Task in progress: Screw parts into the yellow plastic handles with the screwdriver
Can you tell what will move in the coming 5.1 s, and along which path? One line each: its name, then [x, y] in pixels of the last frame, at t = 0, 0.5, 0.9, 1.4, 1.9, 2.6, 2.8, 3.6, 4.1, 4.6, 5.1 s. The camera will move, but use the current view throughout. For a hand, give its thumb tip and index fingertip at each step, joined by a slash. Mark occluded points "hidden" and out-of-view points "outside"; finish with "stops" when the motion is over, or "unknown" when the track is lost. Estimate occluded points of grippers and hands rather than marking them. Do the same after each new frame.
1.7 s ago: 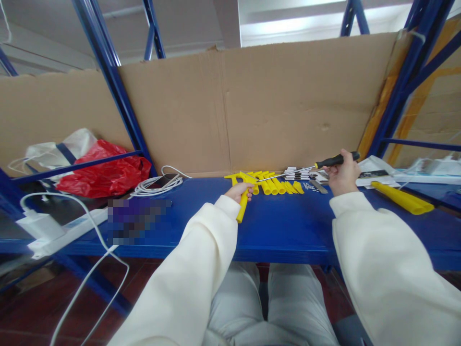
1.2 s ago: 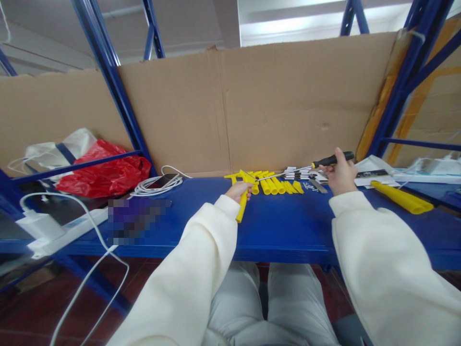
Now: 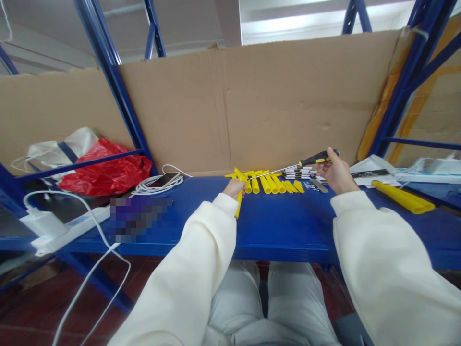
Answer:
right hand: [325, 143]/[325, 154] [329, 140]/[327, 155] [327, 146]/[324, 155] [332, 143]/[325, 153] [330, 148]/[328, 156] [326, 147]/[334, 161] [326, 145]/[335, 161] [326, 145]/[336, 159] [324, 146]/[331, 158] [325, 145]/[332, 157] [326, 145]/[336, 163]

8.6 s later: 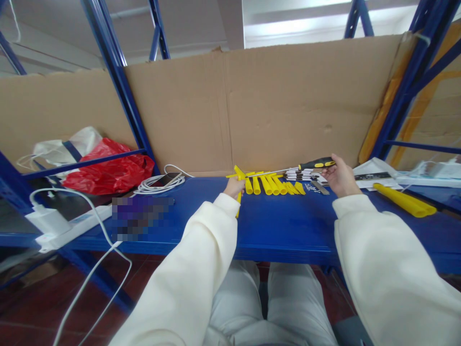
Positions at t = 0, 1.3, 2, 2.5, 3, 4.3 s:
black and yellow screwdriver: [307, 165] hidden [282, 195] stops
yellow plastic scraper handle: [240, 192] [240, 192] [240, 192] [241, 191] [241, 192] [265, 187]
left hand: [249, 182]/[248, 180] [247, 183]/[247, 180] [247, 183]/[249, 180] [249, 182]/[249, 180] [248, 183]/[248, 180] [260, 191]/[268, 181]

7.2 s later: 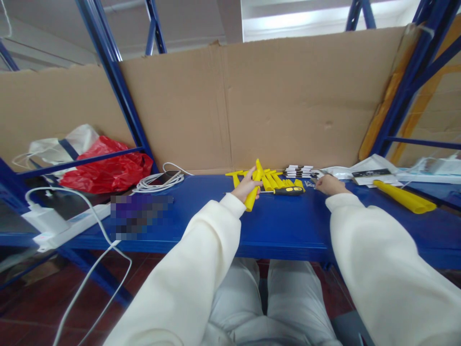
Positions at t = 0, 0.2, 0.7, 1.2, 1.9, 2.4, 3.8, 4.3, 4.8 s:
yellow plastic scraper handle: [254, 187] [257, 188] [258, 191] [258, 191] [258, 192] [258, 191] [262, 194] [262, 194] [260, 188]
left hand: [262, 184]/[256, 166] [265, 187]/[260, 168] [268, 189]/[263, 171] [269, 190]/[264, 172] [267, 190]/[264, 173] [269, 190]/[264, 172] [275, 194]/[274, 172] [276, 194]/[273, 172] [272, 186]/[266, 167]
right hand: [316, 185]/[314, 188] [315, 186]/[312, 188] [314, 188]/[312, 189] [310, 188]/[308, 192] [311, 187]/[307, 191] [293, 175]/[293, 177] [274, 173]/[281, 170] [275, 172]/[277, 173] [282, 173]/[290, 176]

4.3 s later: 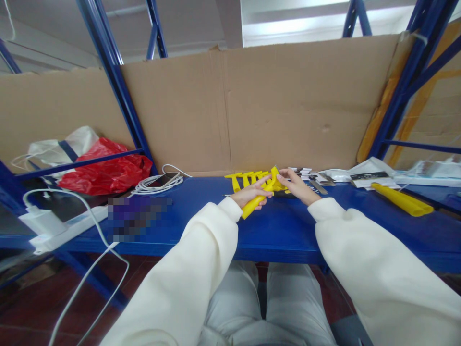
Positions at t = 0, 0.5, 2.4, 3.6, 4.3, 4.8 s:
black and yellow screwdriver: [281, 194] [281, 194] [329, 165] [331, 165] [322, 163] [319, 160]
yellow plastic scraper handle: [261, 196] [258, 190] [251, 191] [253, 192] [250, 190] [248, 189]
left hand: [274, 196]/[271, 174] [270, 188]/[264, 170] [261, 186]/[255, 172] [263, 187]/[261, 174] [259, 186]/[251, 171] [256, 186]/[248, 171]
right hand: [273, 174]/[276, 175] [280, 175]/[289, 179] [353, 155]/[352, 159] [357, 158]/[353, 161] [344, 153]/[343, 161] [346, 156]/[339, 159]

